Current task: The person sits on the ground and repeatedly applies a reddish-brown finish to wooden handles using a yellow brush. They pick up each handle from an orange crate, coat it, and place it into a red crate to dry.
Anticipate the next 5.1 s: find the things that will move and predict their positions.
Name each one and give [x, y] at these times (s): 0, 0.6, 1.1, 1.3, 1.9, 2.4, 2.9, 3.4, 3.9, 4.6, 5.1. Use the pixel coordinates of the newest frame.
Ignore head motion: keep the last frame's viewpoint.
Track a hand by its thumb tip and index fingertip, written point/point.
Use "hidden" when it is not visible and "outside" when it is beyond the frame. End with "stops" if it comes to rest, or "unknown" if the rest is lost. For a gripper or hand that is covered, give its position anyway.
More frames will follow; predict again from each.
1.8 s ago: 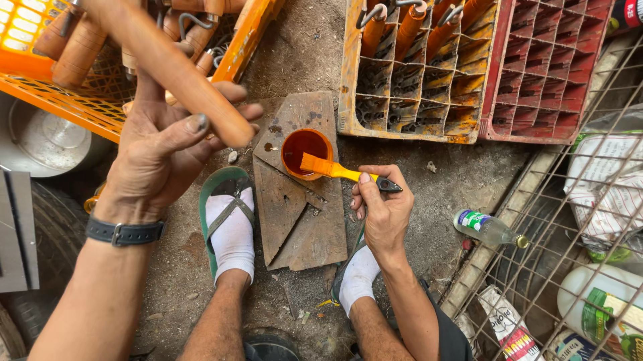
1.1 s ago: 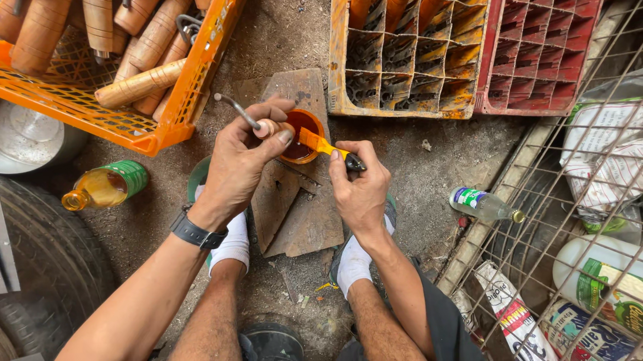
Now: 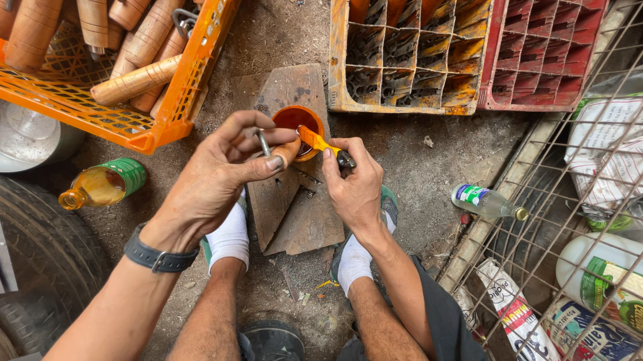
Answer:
yellow paintbrush with black tip: [325, 146] [325, 142] [336, 157] [339, 160] [337, 154] [334, 139] [323, 140] [334, 153] [326, 150] [327, 138] [323, 136]
wooden handle with metal hook: [283, 153] [277, 137] [278, 137] [279, 135] [279, 134] [268, 140] [271, 141] [274, 140] [277, 138] [268, 135] [270, 135]
left hand: [277, 164]/[275, 134] [245, 134]/[245, 112] [250, 130]/[250, 119] [250, 130]/[250, 117] [248, 129]/[248, 116] [238, 120]/[231, 109] [245, 123]/[238, 116] [252, 130]/[248, 120] [249, 136]/[254, 121] [240, 165]/[251, 152] [243, 179]/[253, 163]
right hand: [326, 151]/[332, 144] [327, 147]/[331, 139] [350, 161]/[348, 155] [362, 164]/[357, 155] [367, 156]/[360, 147] [340, 140]/[342, 136] [322, 141]/[327, 134] [348, 153]/[342, 148] [353, 148]/[346, 142] [329, 140]/[334, 134] [325, 137]/[329, 136]

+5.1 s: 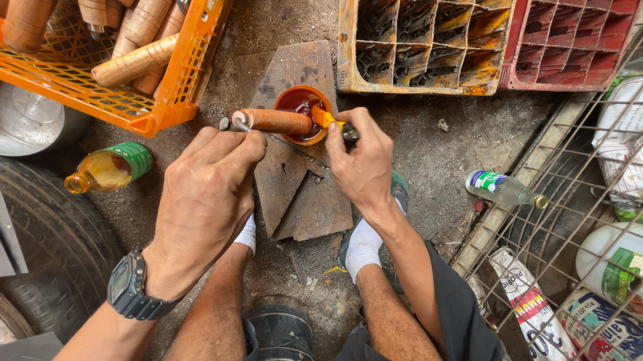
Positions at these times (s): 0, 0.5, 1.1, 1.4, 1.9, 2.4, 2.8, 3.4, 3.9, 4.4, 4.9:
yellow paintbrush with black tip: [333, 123] [339, 137] [340, 137] [338, 137] [343, 138] [339, 127] [333, 124] [343, 129] [345, 131] stops
left hand: [247, 168]/[257, 152] [244, 173]/[259, 152] [247, 183]/[265, 156] [248, 183]/[266, 156] [237, 157]/[252, 142] [233, 173]/[246, 145] [239, 150]/[234, 134] [229, 150]/[232, 132] [228, 148]/[233, 131] [222, 142]/[228, 129] [219, 139]/[228, 121]
right hand: [334, 124]/[338, 123] [350, 138]/[349, 137] [368, 138]/[361, 133] [364, 139]/[358, 133] [364, 139]/[359, 136] [343, 128]/[346, 125] [333, 127]/[338, 123] [358, 130]/[355, 128] [381, 132]/[374, 126] [385, 129]/[379, 124] [362, 128]/[359, 127]

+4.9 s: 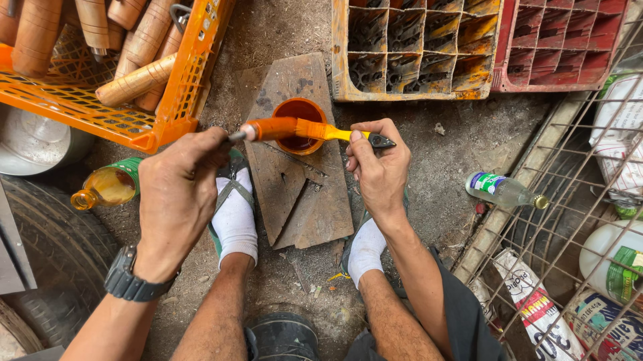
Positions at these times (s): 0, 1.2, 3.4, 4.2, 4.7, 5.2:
yellow paintbrush with black tip: [344, 134] [360, 134] [343, 137] [336, 137] [332, 138] [344, 146]
wooden handle with metal hook: [274, 128] [262, 119] [361, 28] stops
left hand: [218, 149]/[225, 132] [194, 129]/[199, 118] outside [252, 144]/[249, 129] [226, 154]/[236, 131] [232, 155]/[240, 139]
right hand: [356, 134]/[354, 133] [375, 133]/[371, 131] [358, 139]/[355, 135] [338, 141]/[342, 133] [332, 140]/[337, 134] [360, 148]/[358, 142]

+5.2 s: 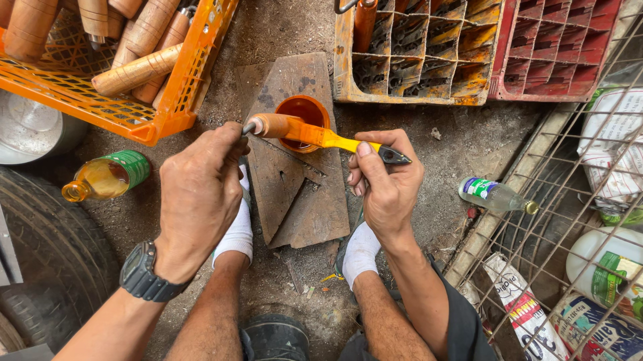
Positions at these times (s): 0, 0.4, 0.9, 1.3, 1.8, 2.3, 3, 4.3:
left hand: [235, 149]/[244, 133] [237, 148]/[246, 132] [241, 145]/[244, 130] [231, 140]/[232, 125] [230, 136]/[233, 126] [236, 134]/[238, 122] [233, 122]/[236, 107] [252, 113]/[249, 96]
right hand: [364, 147]/[361, 141] [382, 145]/[376, 138] [380, 144]/[375, 138] [342, 138]/[345, 135] [349, 141]/[348, 137] [379, 148]/[372, 139] [359, 141]/[357, 139] [380, 149]/[374, 140]

